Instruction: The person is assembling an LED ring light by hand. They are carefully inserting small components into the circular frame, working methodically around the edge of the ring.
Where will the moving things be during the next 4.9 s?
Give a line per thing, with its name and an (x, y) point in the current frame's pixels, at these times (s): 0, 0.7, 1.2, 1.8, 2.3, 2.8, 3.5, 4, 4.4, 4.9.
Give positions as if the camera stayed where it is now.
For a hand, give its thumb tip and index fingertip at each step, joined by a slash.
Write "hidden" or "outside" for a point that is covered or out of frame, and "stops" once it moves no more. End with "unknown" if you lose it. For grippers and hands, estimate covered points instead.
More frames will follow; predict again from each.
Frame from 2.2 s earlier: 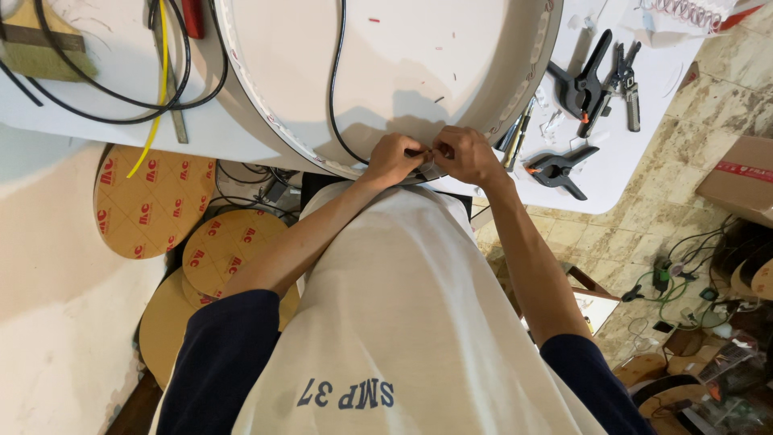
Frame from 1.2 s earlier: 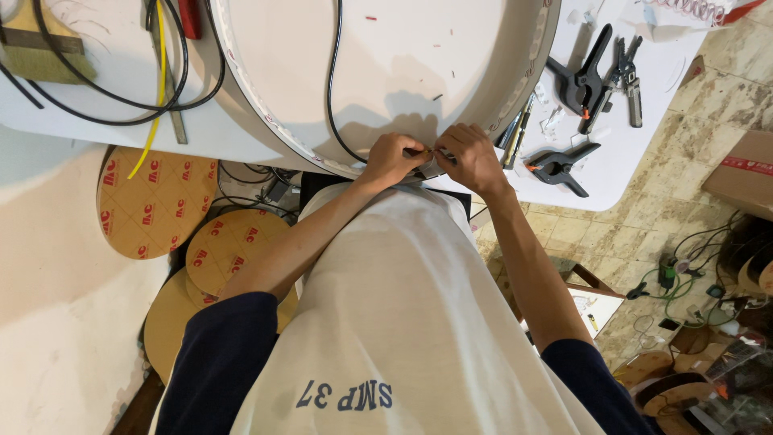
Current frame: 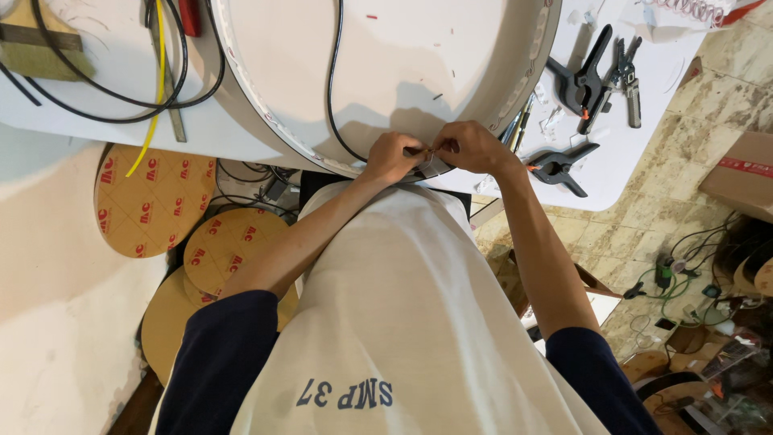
right hand: (438, 155)/(435, 150) (436, 153)/(434, 152) (434, 154)/(436, 152) (436, 156)/(438, 146) (446, 140)/(440, 134) (439, 157)/(438, 151) (434, 159)/(441, 158) (433, 154)/(438, 148) stops

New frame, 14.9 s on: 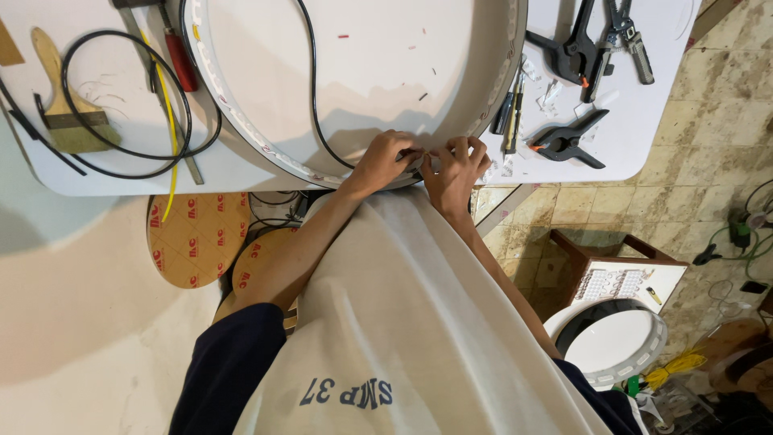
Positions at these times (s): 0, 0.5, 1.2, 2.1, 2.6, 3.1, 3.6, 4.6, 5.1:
left hand: (422, 151)/(418, 152) (418, 152)/(416, 149) (417, 152)/(420, 150) (422, 149)/(421, 148) (412, 153)/(416, 148) (409, 153)/(412, 153) (418, 150)/(421, 152) (398, 152)/(401, 147) (408, 148)/(399, 148)
right hand: (430, 160)/(434, 161) (425, 154)/(431, 158) (428, 156)/(433, 158) (427, 157)/(430, 161) (429, 153)/(427, 162) (427, 156)/(433, 163) (425, 154)/(430, 159) (415, 149)/(420, 151) (423, 159)/(431, 154)

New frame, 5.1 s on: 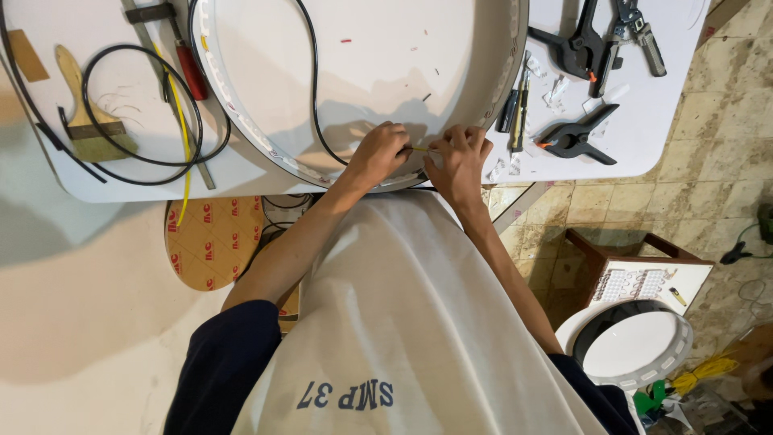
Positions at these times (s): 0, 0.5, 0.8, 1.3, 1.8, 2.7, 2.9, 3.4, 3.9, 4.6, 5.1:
right hand: (427, 158)/(435, 154) (414, 146)/(421, 151) (420, 147)/(427, 155) (410, 147)/(419, 153) (419, 146)/(427, 152) (416, 151)/(421, 153) (421, 157)/(424, 153) (419, 155)/(426, 155) (424, 157)/(429, 157) stops

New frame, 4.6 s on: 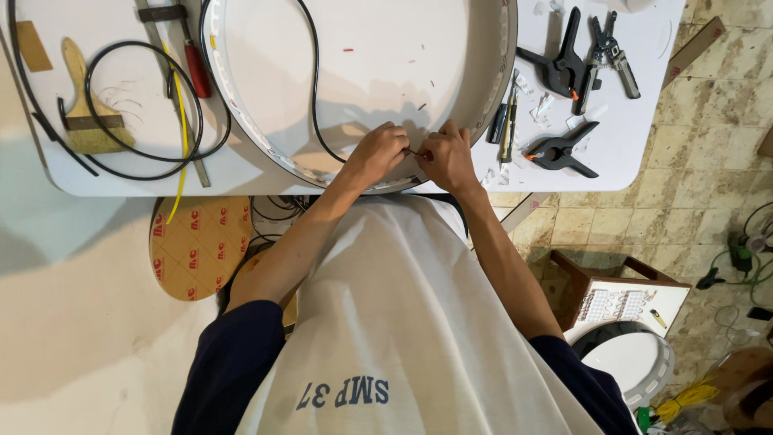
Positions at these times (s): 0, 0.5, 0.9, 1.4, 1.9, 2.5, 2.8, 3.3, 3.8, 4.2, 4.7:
black power cable: (314, 105) (313, 104) (316, 105) (324, 108) (328, 112) (330, 113) stops
short yellow heat-shrink sleeve: hidden hidden hidden (416, 158) (415, 158) (414, 154) (408, 156) (415, 161) (421, 166) (427, 169) (427, 169)
left hand: (407, 154)/(402, 154) (407, 154)/(404, 153) (414, 161)/(405, 161) (422, 171)/(411, 150) (428, 160)/(416, 156) (424, 154)/(420, 155) (414, 161)/(411, 159) (418, 173)/(410, 172) (418, 163)/(416, 162) stops

